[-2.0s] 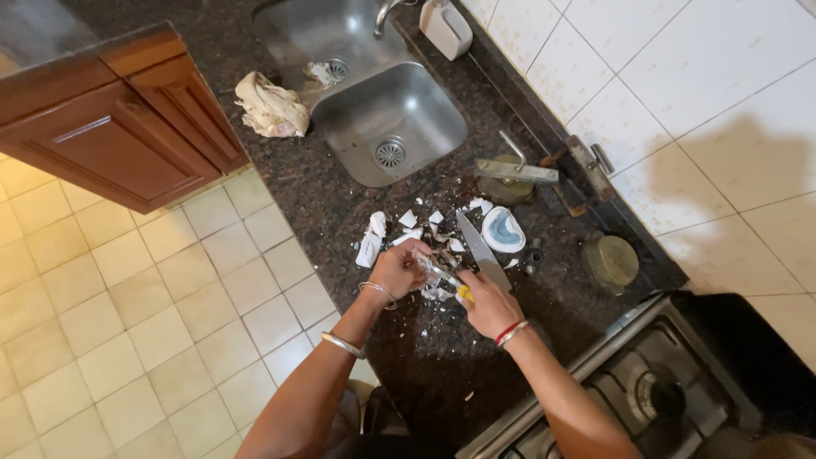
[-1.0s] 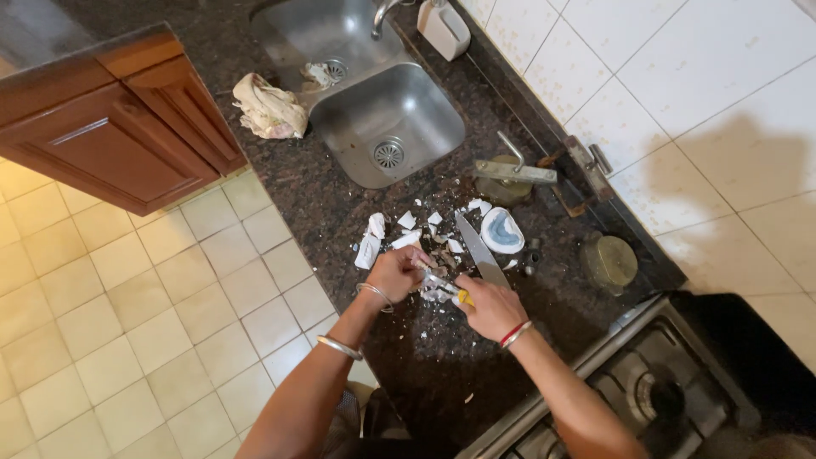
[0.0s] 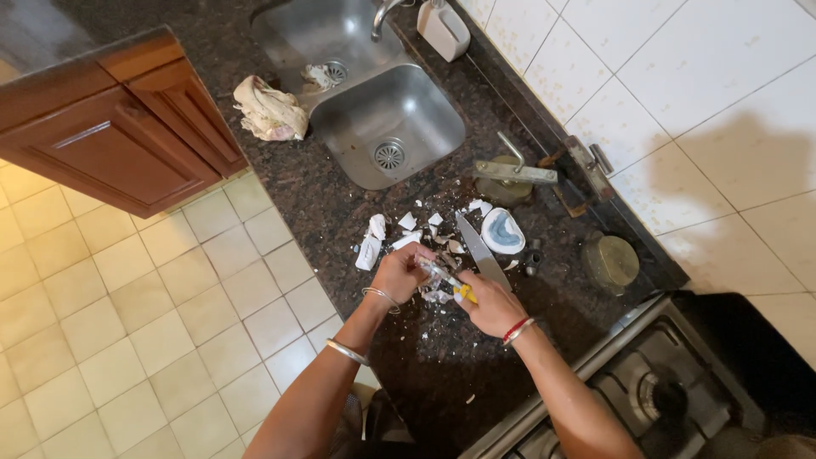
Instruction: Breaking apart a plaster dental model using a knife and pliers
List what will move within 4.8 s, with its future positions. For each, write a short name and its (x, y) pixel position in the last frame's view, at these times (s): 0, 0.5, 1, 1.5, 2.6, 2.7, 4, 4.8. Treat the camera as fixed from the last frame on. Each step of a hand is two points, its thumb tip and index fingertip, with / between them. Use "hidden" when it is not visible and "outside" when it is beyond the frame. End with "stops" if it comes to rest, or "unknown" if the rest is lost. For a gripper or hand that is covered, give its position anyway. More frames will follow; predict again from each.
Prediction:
left hand: (427, 272)/(438, 257) (424, 268)/(432, 255) (432, 265)/(443, 246) (428, 268)/(443, 252) (430, 269)/(446, 255) (433, 270)/(445, 256) (436, 264)/(444, 247) (439, 260)/(445, 248)

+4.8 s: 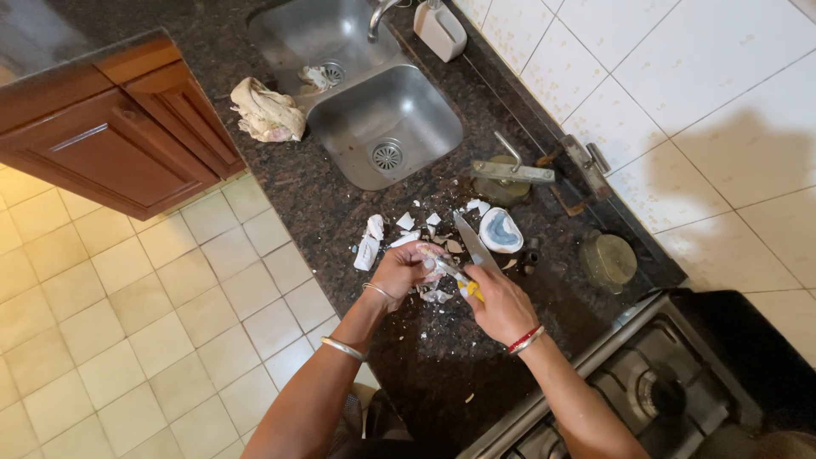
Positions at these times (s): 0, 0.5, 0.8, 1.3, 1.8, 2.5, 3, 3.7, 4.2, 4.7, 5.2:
left hand: (436, 261)/(442, 248) (436, 263)/(444, 254) (438, 256)/(441, 255) (435, 258)/(439, 250) (426, 257)/(431, 242) (431, 252)/(442, 242) (441, 273)/(444, 241) (436, 275)/(444, 243) (437, 278)/(434, 245) (433, 270)/(442, 246) (439, 268)/(448, 257)
right hand: (468, 295)/(463, 269) (471, 295)/(467, 279) (469, 296)/(466, 278) (467, 292)/(463, 271) (463, 294)/(460, 275) (475, 292)/(471, 266) (463, 295)/(463, 272) (459, 290)/(464, 277) (459, 298)/(462, 286) (479, 295)/(474, 264) (490, 279)/(476, 262)

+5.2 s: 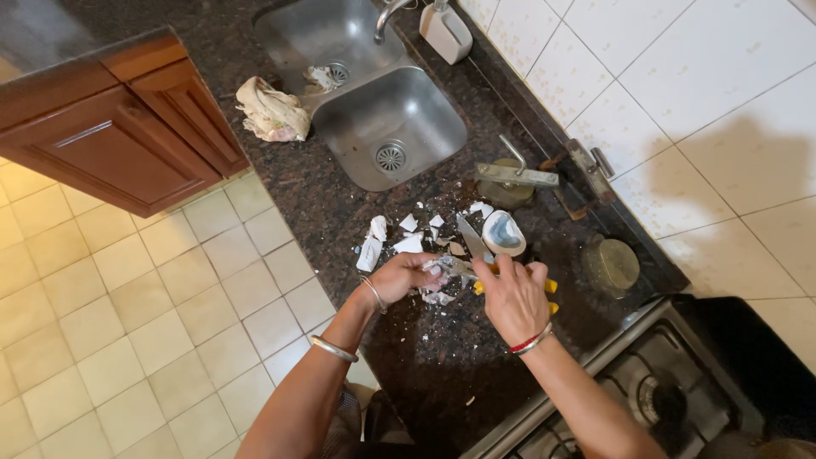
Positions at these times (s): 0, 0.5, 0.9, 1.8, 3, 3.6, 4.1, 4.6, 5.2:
yellow-handled pliers: (485, 279) (479, 289) (472, 290) (472, 287) (469, 290) (476, 283) (478, 288) (482, 281) (475, 287)
pink denture with plaster: (435, 268) (433, 261) (435, 257) (425, 259) (427, 247) (428, 248) (432, 257) stops
left hand: (442, 270)/(451, 259) (432, 276)/(442, 246) (426, 267)/(444, 240) (430, 249)/(426, 244) (433, 250)/(432, 246) (439, 256)/(432, 242) (438, 265)/(440, 257) (443, 260)/(445, 250) (437, 270)/(441, 259)
right hand: (493, 282)/(479, 264) (469, 300)/(466, 275) (460, 299)/(459, 283) (463, 294)/(459, 271) (456, 300)/(458, 283) (474, 297)/(474, 271) (481, 297)/(473, 282) (482, 292)/(477, 272) (477, 298)/(472, 280)

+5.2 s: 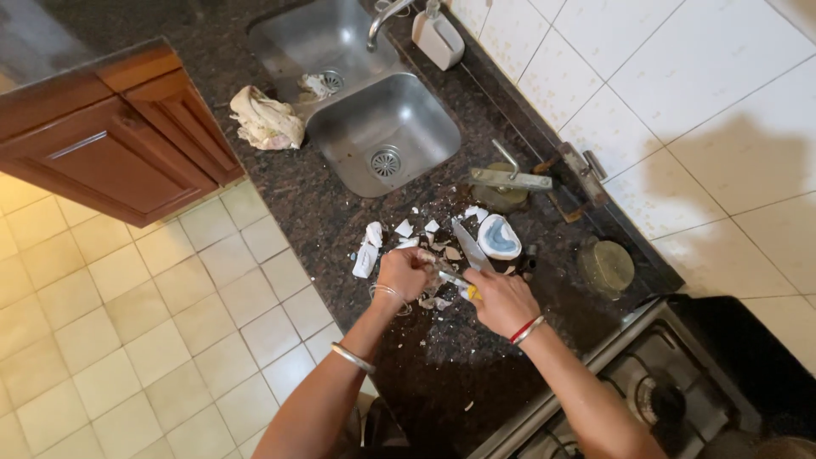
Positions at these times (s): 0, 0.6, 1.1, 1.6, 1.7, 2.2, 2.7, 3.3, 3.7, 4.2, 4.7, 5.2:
yellow-handled pliers: (472, 291) (478, 284) (481, 284) (480, 291) (478, 291) (483, 282) (471, 284) (469, 285) (468, 287) (470, 289) (488, 274) (486, 281)
left hand: (434, 273)/(437, 263) (431, 263)/(432, 253) (429, 254)/(430, 248) (435, 263)/(436, 255) (435, 266)/(439, 258) (428, 251)/(428, 244) (428, 254)/(423, 247) (425, 255)/(416, 248) (421, 251)/(417, 244) (436, 257)/(430, 233) (423, 238)/(446, 246) (430, 242)/(435, 261)
right hand: (473, 301)/(468, 283) (472, 296)/(467, 271) (477, 297)/(468, 271) (473, 300)/(468, 285) (472, 302)/(467, 288) (480, 297)/(472, 275) (469, 293)/(465, 273) (466, 295)/(463, 271) (462, 297)/(462, 273) (457, 299)/(463, 292) (488, 297)/(478, 256) (485, 292)/(473, 271)

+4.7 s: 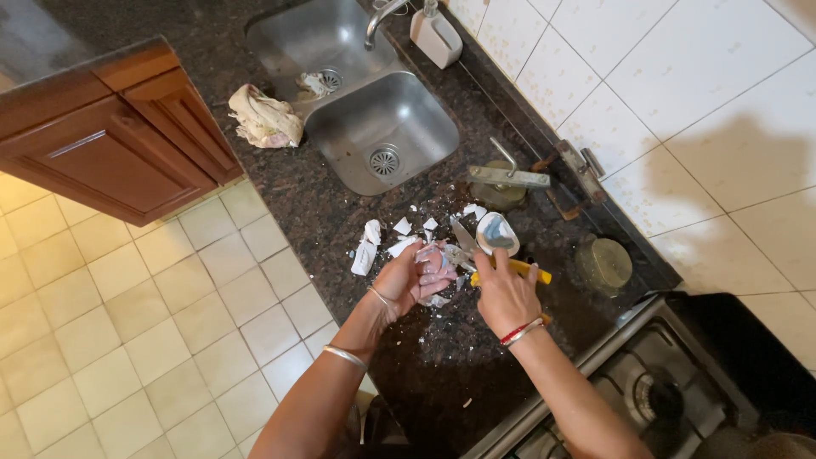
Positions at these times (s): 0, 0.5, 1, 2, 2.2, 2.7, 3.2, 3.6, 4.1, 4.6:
yellow-handled pliers: (487, 273) (484, 280) (482, 277) (486, 273) (485, 271) (481, 281) (480, 288) (471, 282) (476, 284) (466, 303)
pink denture with plaster: (435, 264) (436, 261) (433, 261) (425, 261) (427, 261) (432, 268) (436, 267) (425, 258) (426, 256) (413, 267)
left hand: (422, 238)/(444, 245) (428, 242)/(434, 261) (426, 236)/(435, 251) (412, 229)/(432, 250) (416, 225)/(444, 253) (435, 232)/(442, 271) (446, 243)/(437, 274) (422, 234)/(432, 277) (402, 230)/(435, 239) (393, 240)/(415, 258)
right hand: (487, 296)/(477, 255) (484, 291)/(472, 270) (478, 292)/(470, 270) (489, 290)/(476, 260) (492, 286)/(475, 263) (482, 297)/(473, 278) (477, 295)/(462, 275) (472, 293)/(465, 273) (462, 296)/(466, 278) (462, 319)/(472, 302)

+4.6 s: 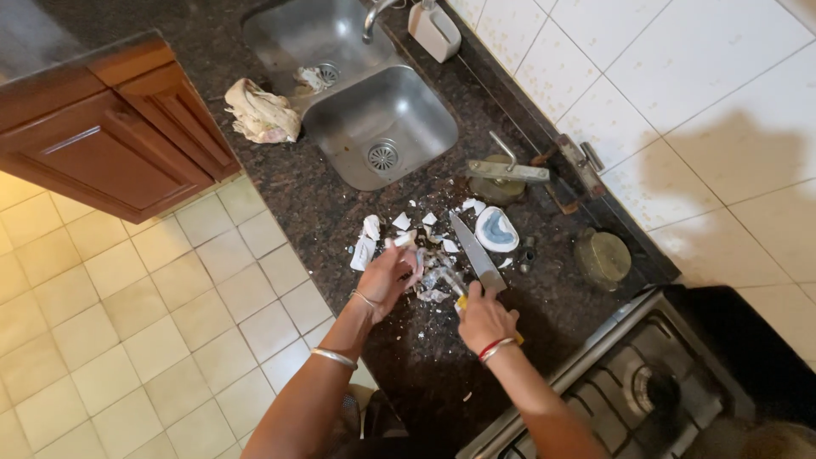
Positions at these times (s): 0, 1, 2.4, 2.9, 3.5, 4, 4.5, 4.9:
large kitchen knife: (486, 270) (407, 302) (73, 362) (236, 297) (181, 328) (138, 314) (218, 316) (160, 332)
pink denture with plaster: (412, 261) (407, 284) stops
left hand: (391, 235)/(414, 253) (406, 291)/(396, 278) stops
right hand: (461, 314)/(470, 297) (503, 316)/(500, 293) (472, 323)/(456, 308) (468, 280)/(466, 283) (472, 317)/(466, 312) (464, 303)/(455, 296) (475, 285)/(458, 281) (478, 310)/(453, 300)

